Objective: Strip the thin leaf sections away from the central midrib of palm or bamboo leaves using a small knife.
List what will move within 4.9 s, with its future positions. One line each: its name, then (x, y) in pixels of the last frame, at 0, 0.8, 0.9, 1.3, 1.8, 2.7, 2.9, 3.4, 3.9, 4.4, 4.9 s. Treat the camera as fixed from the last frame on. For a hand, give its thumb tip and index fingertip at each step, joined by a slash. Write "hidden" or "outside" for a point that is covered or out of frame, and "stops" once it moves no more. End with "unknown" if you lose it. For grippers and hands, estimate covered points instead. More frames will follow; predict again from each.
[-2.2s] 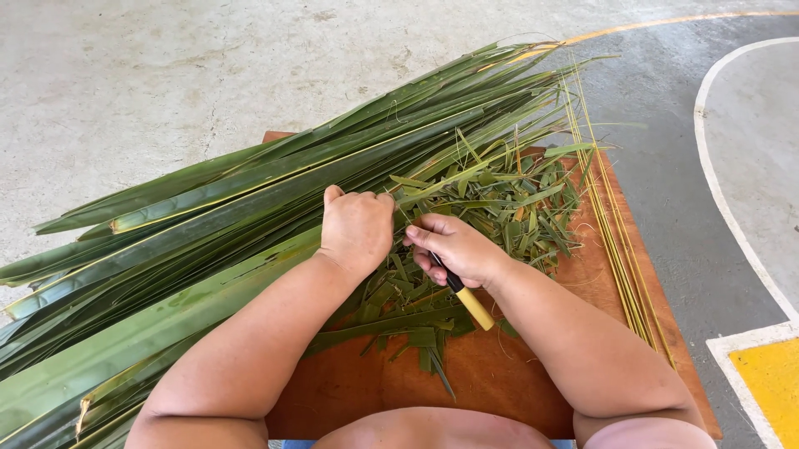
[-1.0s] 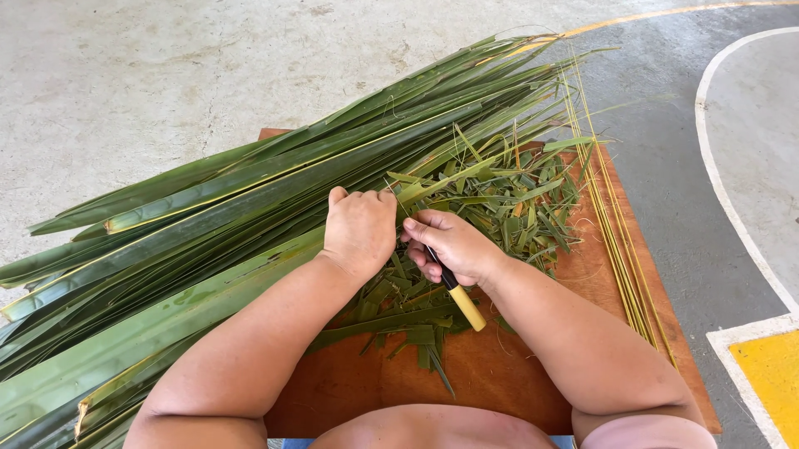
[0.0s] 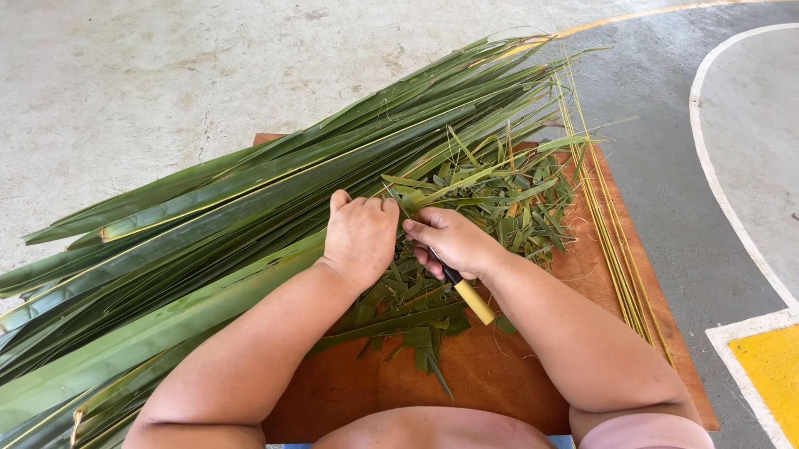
small knife with yellow and black handle: (447, 268) (427, 208) (426, 207) (426, 189) (541, 191) (459, 238) (471, 220) (462, 166) (485, 148) (516, 195) (451, 238)
long green palm leaf: (256, 281) (260, 280) (260, 281) (258, 276) (251, 267) (250, 266) (251, 267) (252, 272) (246, 274) (245, 266) (251, 271)
left hand: (384, 221)/(385, 219) (388, 221)/(392, 208) (386, 219)/(389, 210) (382, 215)/(389, 209) (377, 197)/(368, 206) (389, 190)/(376, 196) (389, 192)/(377, 197) (391, 195)/(381, 207) (382, 186)/(375, 201) (373, 181)/(366, 185) (390, 191)/(379, 194)
right hand: (407, 224)/(410, 240) (419, 218)/(439, 192) (419, 218)/(449, 157) (422, 205)/(420, 170) (519, 141)/(543, 97) (436, 192)/(433, 164) (455, 174)/(450, 148) (456, 176)/(467, 145) (478, 157)/(487, 130) (497, 149)/(495, 122) (423, 204)/(416, 175)

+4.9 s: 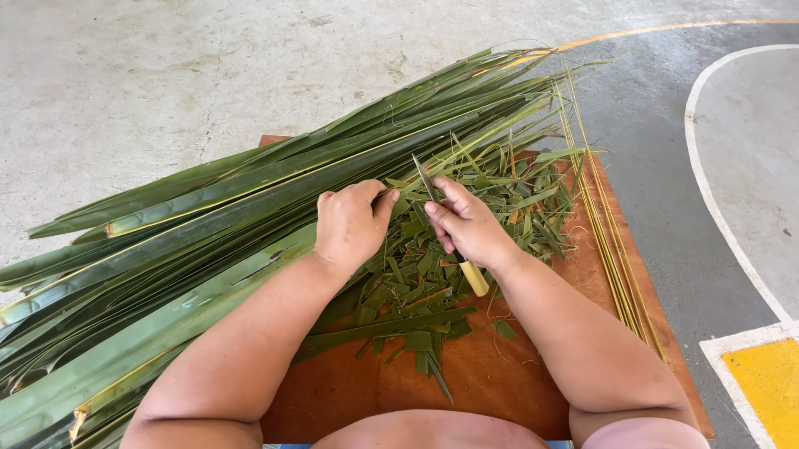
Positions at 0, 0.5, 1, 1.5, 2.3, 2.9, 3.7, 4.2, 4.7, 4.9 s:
small knife with yellow and black handle: (453, 242) (500, 176) (470, 233) (451, 243) (437, 206) (433, 190) (444, 189) (474, 225) (445, 254) (442, 245)
right hand: (427, 208)/(420, 179) (484, 159)/(489, 152) (455, 186)/(441, 163) (433, 201)/(425, 166) (425, 211)/(424, 178) (432, 199)/(433, 156) (435, 197)/(444, 157) (459, 177)/(461, 142) (417, 219)/(406, 193) (416, 220)/(409, 191)

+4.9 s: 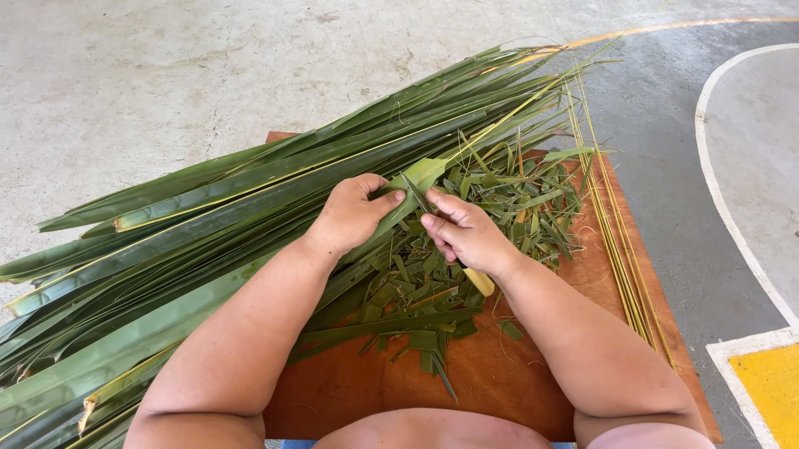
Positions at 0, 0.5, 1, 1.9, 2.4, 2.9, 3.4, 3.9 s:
small knife with yellow and black handle: (449, 244) (476, 173) (448, 269) (452, 261) (424, 204) (447, 254) (447, 266) (461, 182)
long green palm leaf: (263, 263) (267, 264) (276, 258) (277, 260) (270, 264) (277, 253) stops
left hand: (402, 194)/(399, 198) (402, 193)/(399, 201) (394, 189)/(385, 185) (401, 194)/(394, 190) (398, 193)/(397, 197) (386, 195)/(392, 186) (397, 205)/(401, 197) (398, 196)/(393, 199)
right hand: (424, 219)/(417, 190) (460, 178)/(468, 148) (415, 233)/(398, 196) (423, 223)/(407, 193) (420, 217)/(421, 182) (417, 225)/(416, 183) (417, 222)/(409, 206) (453, 187)/(463, 190)

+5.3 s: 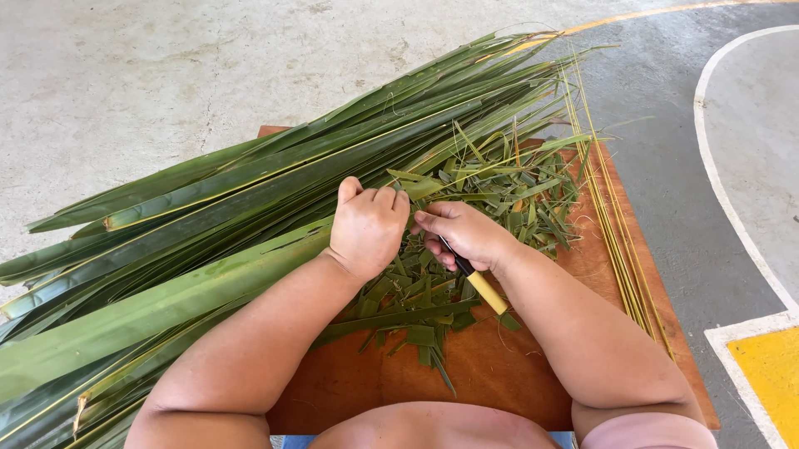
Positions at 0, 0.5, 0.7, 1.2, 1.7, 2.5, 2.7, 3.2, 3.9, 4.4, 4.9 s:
small knife with yellow and black handle: (457, 257) (462, 254) (458, 258) (439, 180) (458, 235) (441, 262) (441, 265) (441, 260) (443, 264) (457, 238) (443, 269)
left hand: (398, 214)/(400, 198) (402, 222)/(399, 212) (393, 210)/(399, 195) (381, 197)/(389, 184) (396, 210)/(382, 183) (390, 201)/(382, 208) (388, 202)/(383, 210) (389, 213)/(390, 215) (386, 210)/(381, 208) (390, 205)/(379, 212) (384, 211)/(383, 215)
right hand: (417, 215)/(415, 234) (422, 216)/(418, 234) (418, 215)/(414, 235) (441, 193)/(451, 193) (439, 185)/(441, 161) (409, 219)/(433, 157) (407, 224)/(433, 166) (406, 218)/(423, 176) (408, 228)/(417, 176) (425, 202)/(426, 201) (405, 227)/(424, 169)

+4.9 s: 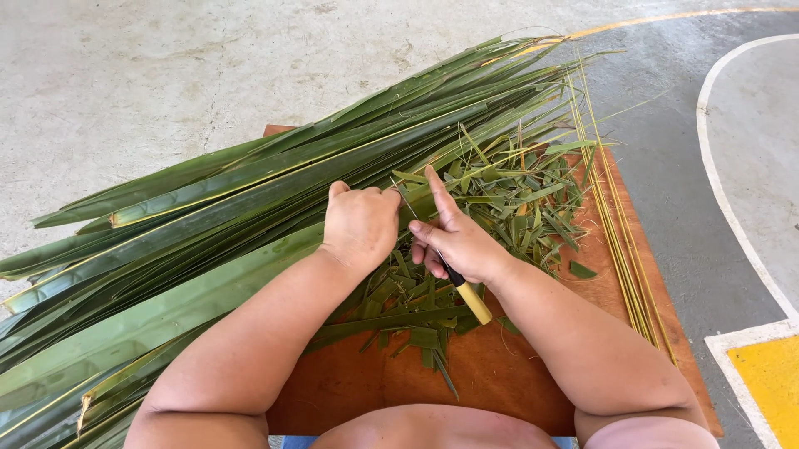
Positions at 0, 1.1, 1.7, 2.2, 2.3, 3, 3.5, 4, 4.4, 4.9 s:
small knife with yellow and black handle: (448, 268) (452, 266) (458, 263) (457, 179) (498, 190) (449, 253) (456, 175) (447, 260) (424, 207) (468, 175)
left hand: (390, 210)/(389, 214) (389, 210)/(389, 214) (399, 211)/(401, 203) (392, 212)/(401, 199) (384, 209)/(388, 210) (404, 194)/(387, 193) (404, 194)/(385, 200) (397, 188)/(386, 187) (397, 191)/(391, 192) (405, 191)/(396, 190)
right hand: (412, 226)/(431, 168) (415, 224)/(435, 166) (418, 218)/(435, 159) (450, 189)/(452, 154) (481, 171)/(486, 134) (425, 208)/(418, 204) (448, 188)/(458, 164) (414, 222)/(406, 187) (415, 220)/(416, 188) (454, 184)/(483, 146)

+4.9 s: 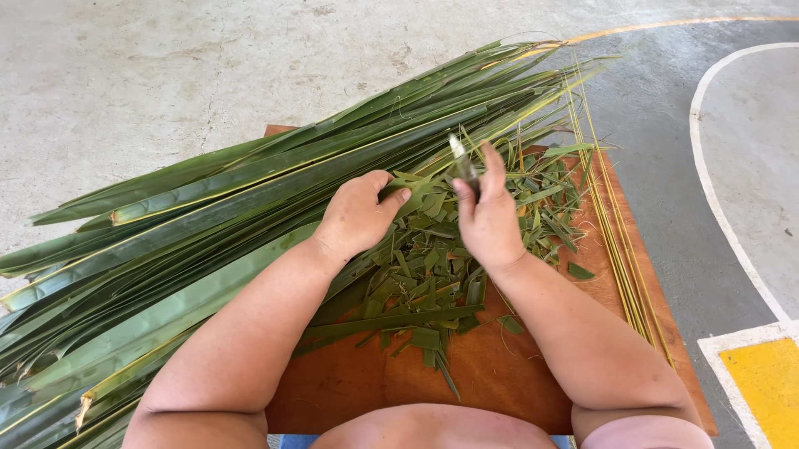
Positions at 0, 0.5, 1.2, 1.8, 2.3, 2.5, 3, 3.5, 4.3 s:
small knife with yellow and black handle: (469, 176) (503, 200) (466, 245) (448, 186) (467, 223) (452, 245) (456, 179) (475, 161) (455, 244)
long green palm leaf: (293, 238) (290, 234) (288, 231) (372, 207) (380, 202) (387, 201) (389, 204) (392, 207) (297, 239)
left hand: (407, 191)/(397, 190) (395, 186)/(385, 182) (397, 184)/(372, 192) (399, 188)/(383, 198) (397, 188)/(379, 194) (399, 191)/(386, 194) (402, 194)/(393, 210) (404, 195)/(394, 203) (387, 206)/(386, 203)
right hand: (455, 185)/(484, 148) (512, 148)/(525, 130) (448, 201)/(436, 169) (438, 198)/(446, 165) (452, 186)/(486, 128) (433, 203)/(449, 156) (449, 191)/(459, 154) (466, 174)/(477, 132) (425, 227)/(426, 170)

